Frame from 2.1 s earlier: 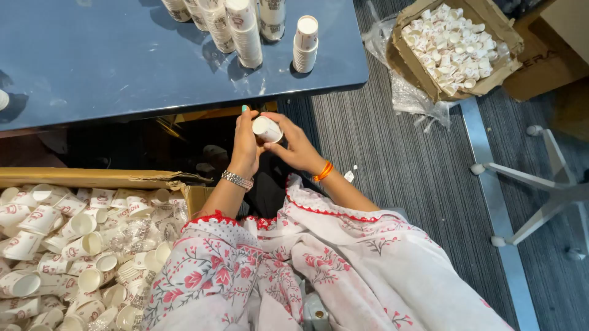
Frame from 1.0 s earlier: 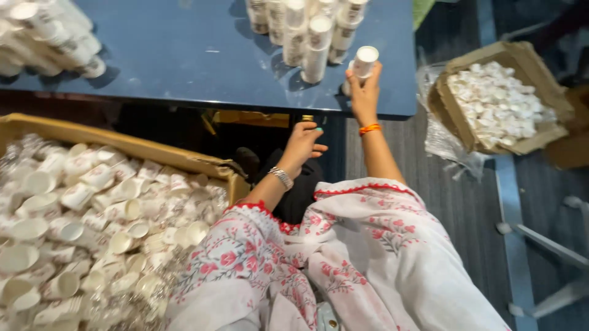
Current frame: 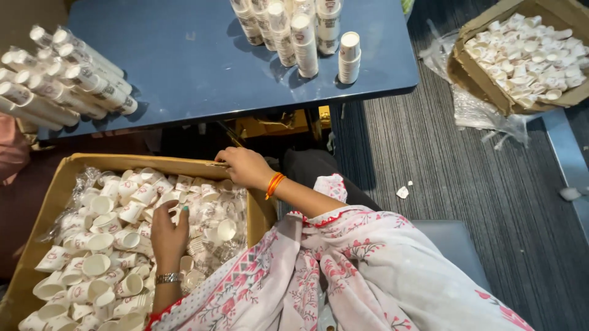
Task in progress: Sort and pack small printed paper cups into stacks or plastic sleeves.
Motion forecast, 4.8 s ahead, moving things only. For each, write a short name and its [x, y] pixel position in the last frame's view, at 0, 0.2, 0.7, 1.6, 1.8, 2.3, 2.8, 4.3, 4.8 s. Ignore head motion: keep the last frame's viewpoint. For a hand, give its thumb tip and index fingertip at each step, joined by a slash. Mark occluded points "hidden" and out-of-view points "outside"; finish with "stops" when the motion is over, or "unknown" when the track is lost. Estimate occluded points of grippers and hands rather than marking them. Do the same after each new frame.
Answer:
small printed paper cup: hidden [217, 191] [195, 185] [204, 162] [200, 162] [198, 165] [188, 178] [241, 132] [352, 26]
small printed paper cup: hidden hidden hidden hidden [199, 179] [172, 190] [179, 196] [223, 159] [291, 141]
left hand: [189, 207]/[176, 199] [239, 212]/[226, 188] [217, 207]/[195, 188] [191, 193]/[173, 185] [209, 182]/[196, 168] [174, 186]/[180, 182] [177, 186]/[197, 176] [219, 140]/[215, 129] [287, 128]/[296, 124]
right hand: [232, 169]/[220, 159] [235, 170]/[226, 158] [195, 197]/[189, 177] [195, 168]/[197, 151] [195, 165]/[193, 150] [193, 165]/[191, 149] [184, 192]/[182, 168] [231, 145]/[238, 111] [340, 32]/[368, 5]

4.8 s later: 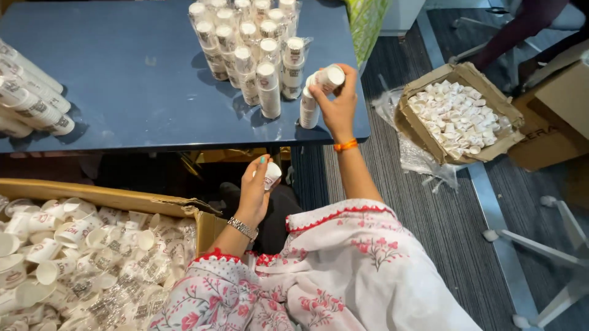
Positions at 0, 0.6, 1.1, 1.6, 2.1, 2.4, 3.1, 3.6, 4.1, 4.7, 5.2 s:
small printed paper cup: [328, 79] [307, 81] hidden hidden hidden hidden hidden hidden hidden hidden hidden
small printed paper cup: [270, 175] [270, 168] [322, 83] stops
small printed paper cup: hidden hidden hidden hidden hidden [170, 224] [164, 215] [316, 172] [337, 180] [314, 176] [322, 178]
dented white paper cup: hidden hidden hidden hidden hidden hidden [151, 202] [291, 153] [323, 183] hidden hidden
left hand: [261, 161]/[269, 157] [257, 155]/[269, 157] [268, 154]/[280, 154] [249, 177]/[242, 165] [203, 229]/[198, 223] [205, 227]/[200, 223] [169, 222]/[159, 205] [310, 174]/[296, 155] [326, 194]/[324, 168] [324, 180]/[313, 167] [311, 169]/[319, 173]
right hand: [316, 82]/[340, 63] [265, 186]/[268, 157] [310, 91]/[319, 70] [309, 129]/[333, 110] [168, 259]/[145, 252] [178, 245]/[177, 238] [170, 224]/[158, 202] [312, 172]/[301, 153] [338, 172]/[331, 165] [328, 171]/[320, 169] [312, 183]/[317, 166]

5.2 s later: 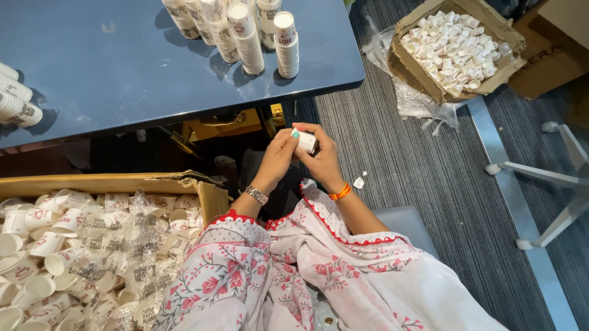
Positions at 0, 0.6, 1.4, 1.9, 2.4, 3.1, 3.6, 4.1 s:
small printed paper cup: [305, 142] [319, 58] [279, 20] stops
crumpled printed paper cups: hidden hidden hidden hidden hidden hidden [178, 207] [244, 140]
left hand: [293, 133]/[303, 136] [283, 123]/[296, 129] [301, 144]/[297, 139] [314, 185]/[315, 181] [303, 180]/[305, 176] [193, 191]/[186, 191] [189, 210]/[172, 203] [254, 152]/[237, 123]
right hand: [295, 148]/[298, 128] [308, 68]/[332, 43] [292, 114]/[295, 102] [258, 203]/[265, 204] [255, 197]/[254, 190] [272, 179]/[267, 177] [273, 179]/[269, 177] [250, 158]/[252, 115]

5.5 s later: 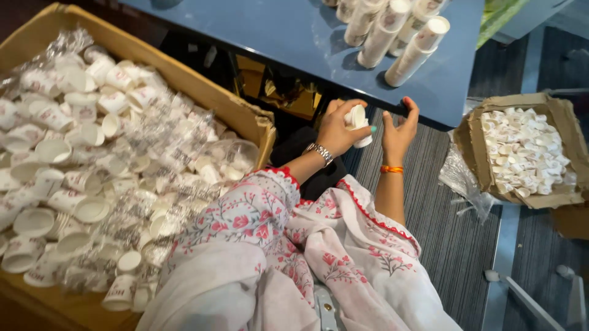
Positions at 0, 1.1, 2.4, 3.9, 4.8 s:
stack of printed paper cups: [415, 53] [415, 53] [415, 53] [415, 53] [392, 154]
clear plastic sleeve: hidden [408, 181] [394, 98] [403, 92] [386, 154]
left hand: [371, 131]/[364, 105] [403, 184]/[412, 171] [380, 80]/[384, 74] [377, 99]/[373, 99] [387, 123]/[383, 123]
right hand: [382, 114]/[405, 100] [403, 162]/[396, 156] [429, 72]/[424, 75] [402, 108]/[405, 107] [398, 109]/[397, 107]

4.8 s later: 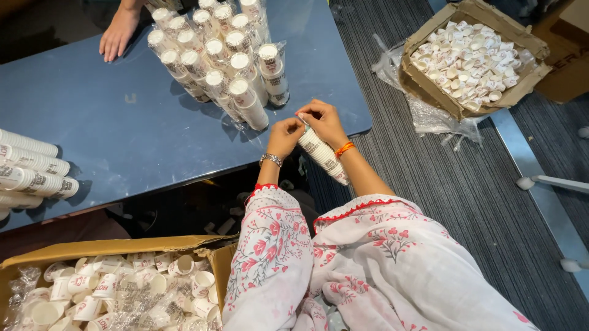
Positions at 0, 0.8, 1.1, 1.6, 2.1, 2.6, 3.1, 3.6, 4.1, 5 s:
stack of printed paper cups: [322, 153] [307, 156] [315, 156] [295, 143] [281, 83] [278, 75] [274, 83] [255, 64] stops
clear plastic sleeve: [322, 153] [309, 156] [317, 156] [299, 142] [284, 84] [276, 77] [273, 83] [255, 64] stops
left hand: [304, 127]/[303, 129] [295, 119]/[293, 119] [299, 122]/[296, 116] [282, 119]/[281, 112] [287, 112]/[265, 118] [277, 105]/[234, 109] [276, 114]/[236, 116] [240, 131]/[221, 123] [131, 231]/[115, 223] [174, 300]/[169, 299]
right hand: [300, 114]/[298, 113] [299, 116]/[304, 120] [302, 114]/[303, 113] [291, 141]/[288, 114] [286, 113]/[297, 98] [279, 108]/[292, 71] [283, 112]/[290, 90] [257, 208]/[256, 206] [291, 275]/[287, 263] [184, 273]/[182, 276]

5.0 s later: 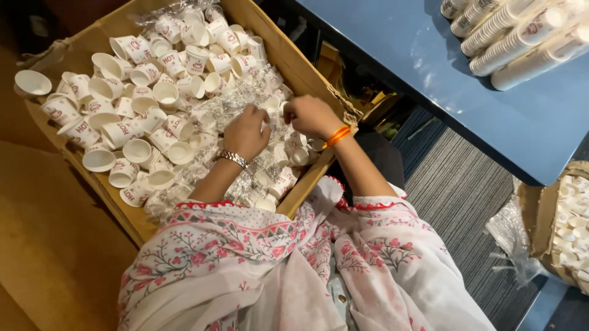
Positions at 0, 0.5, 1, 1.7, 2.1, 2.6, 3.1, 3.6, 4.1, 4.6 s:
few nested paper cups: hidden hidden [273, 106] [280, 103] [289, 112] [295, 111] [295, 113] [296, 108] [297, 102] [299, 98]
small printed paper cup: hidden hidden hidden hidden hidden hidden hidden [217, 90] [281, 132] [272, 115]
left hand: [266, 127]/[264, 122] [288, 156]/[287, 139] [280, 122]/[269, 91] [275, 112]/[268, 85] [279, 116]/[275, 83] [211, 106]/[215, 88] [217, 111]/[225, 93] [221, 87]/[217, 84] [286, 112]/[277, 124] [266, 95]/[273, 89]
right hand: [294, 120]/[289, 120] [309, 142]/[294, 142] [296, 102]/[303, 94] [289, 139]/[292, 103] [284, 129]/[288, 71] [287, 122]/[292, 105] [286, 123]/[292, 107] [288, 118]/[291, 98] [287, 112]/[278, 81] [288, 106]/[280, 79]

